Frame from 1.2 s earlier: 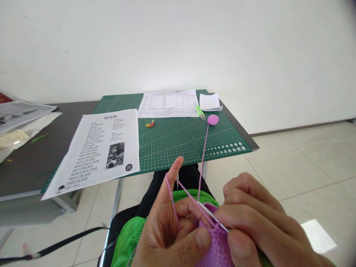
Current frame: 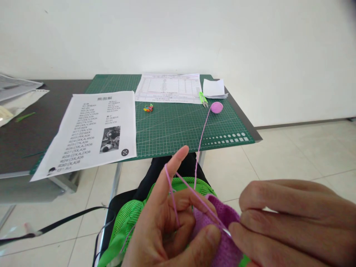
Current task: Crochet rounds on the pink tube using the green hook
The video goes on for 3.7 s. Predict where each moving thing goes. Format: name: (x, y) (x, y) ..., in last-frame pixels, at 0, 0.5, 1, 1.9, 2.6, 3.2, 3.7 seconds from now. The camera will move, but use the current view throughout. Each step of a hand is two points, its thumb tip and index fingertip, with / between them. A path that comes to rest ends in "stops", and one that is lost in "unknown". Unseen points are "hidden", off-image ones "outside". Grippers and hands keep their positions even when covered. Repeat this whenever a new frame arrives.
green crochet hook: (245, 260) (239, 238) (250, 248) (252, 253) (260, 237) (254, 228) hidden
pink crocheted tube: (217, 231) (191, 197) (210, 231) (218, 227) (214, 233) (210, 222) (211, 219)
left hand: (220, 216)/(186, 151) (202, 194)/(156, 152) (211, 217)/(185, 155) (216, 211)/(188, 155) (214, 209)/(186, 153) (221, 210)/(182, 150) (216, 205)/(179, 155)
right hand: (240, 258)/(231, 245) (212, 223)/(212, 219) (237, 247)/(220, 226) (264, 254)/(251, 260) (223, 196)/(220, 231) (244, 213)/(226, 226) unknown

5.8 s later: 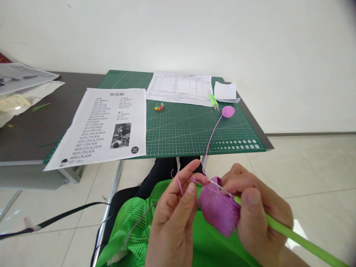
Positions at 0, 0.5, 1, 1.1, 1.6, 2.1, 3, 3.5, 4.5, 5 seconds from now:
green crochet hook: (273, 222) (269, 229) (301, 222) (301, 218) (327, 181) (273, 137) (274, 147) (238, 188) (252, 219) (263, 222)
pink crocheted tube: (220, 208) (229, 191) (242, 209) (242, 217) (294, 222) (263, 157) (250, 183) (218, 227) (212, 236) (215, 229)
pink yarn ball: (228, 112) (228, 112) (228, 112) (228, 112) (230, 108) (213, 110) (195, 113) stops
right hand: (242, 192)/(222, 201) (246, 216)/(236, 209) (256, 189)/(254, 215) (255, 186)/(255, 214) (284, 161)/(286, 197) (257, 122)/(244, 122) (235, 138)/(231, 155) (198, 178)/(211, 209) (204, 197)/(217, 224) (213, 190)/(211, 216)

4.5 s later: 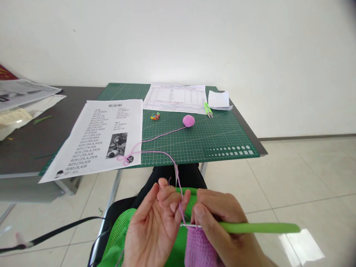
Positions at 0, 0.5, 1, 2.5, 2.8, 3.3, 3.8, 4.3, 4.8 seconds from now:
green crochet hook: (240, 228) (250, 231) (245, 240) (248, 252) (258, 251) outside outside (234, 254) (228, 250)
pink crocheted tube: (201, 247) (204, 240) (200, 229) (207, 243) (208, 247) (214, 254) (210, 235) (199, 226) (192, 211)
left hand: (165, 189)/(166, 186) (176, 216)/(180, 230) (186, 206)/(186, 186) (208, 224)/(199, 186) (216, 239)/(208, 193) (223, 249)/(216, 203) (213, 234)/(210, 193) (214, 215)/(195, 183) (203, 213)/(181, 184)
right hand: (194, 206)/(208, 235) (203, 199)/(201, 226) (209, 203)/(206, 228) (228, 255)/(210, 232) (226, 247)/(210, 249) outside (212, 253)/(218, 247) (210, 238)/(207, 229) (212, 222)/(206, 222)

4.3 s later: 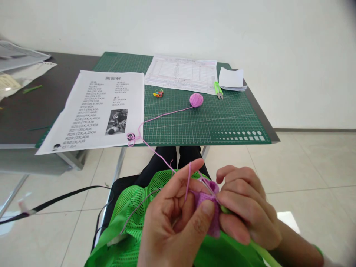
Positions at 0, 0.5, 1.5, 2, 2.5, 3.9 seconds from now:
green crochet hook: (248, 239) (241, 234) (278, 244) (266, 237) (258, 238) (253, 230)
pink crocheted tube: (207, 208) (199, 192) (214, 220) (218, 225) (219, 225) (210, 213)
left hand: (228, 198)/(204, 163) (209, 194)/(188, 163) (227, 209)/(214, 174) (228, 220)/(218, 178) (228, 206)/(219, 169) (212, 199)/(203, 160)
right hand: (222, 221)/(214, 210) (225, 205)/(213, 203) (265, 231)/(248, 237) (227, 211)/(230, 223) (226, 212)/(232, 229) (215, 220)/(222, 206)

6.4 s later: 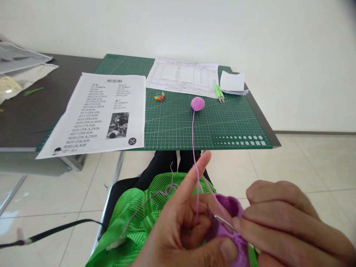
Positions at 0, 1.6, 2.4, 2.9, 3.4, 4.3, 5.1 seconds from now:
green crochet hook: hidden (281, 252) (260, 249) (260, 247) (263, 248) (268, 250) (257, 238)
pink crocheted tube: (228, 231) (228, 238) (208, 208) (215, 216) (219, 226) (229, 234) (212, 207)
left hand: (245, 239)/(208, 157) (250, 245)/(220, 160) (215, 216)/(208, 162) (222, 205)/(195, 155) (226, 215)/(204, 157) (241, 229)/(220, 168) (219, 201)/(199, 159)

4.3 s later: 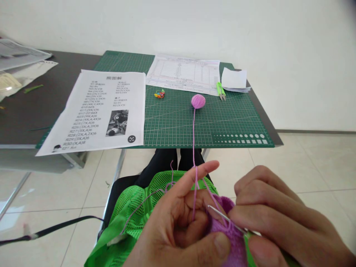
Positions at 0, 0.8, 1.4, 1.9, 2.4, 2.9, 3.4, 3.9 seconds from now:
green crochet hook: (267, 251) (256, 237) (280, 260) (284, 253) (281, 233) (278, 239) (306, 216) (307, 234)
pink crocheted tube: (227, 234) (210, 206) (225, 235) (227, 231) (223, 215) (231, 220) (239, 211) (230, 223)
left hand: (240, 228)/(219, 166) (217, 200)/(199, 157) (237, 247)/(221, 171) (250, 244)/(228, 174) (231, 215)/(216, 166) (210, 199)/(213, 192) (196, 187)/(207, 177) (217, 191)/(199, 146)
right hand: (238, 231)/(234, 235) (224, 225)/(222, 212) (283, 252)/(264, 264) unknown

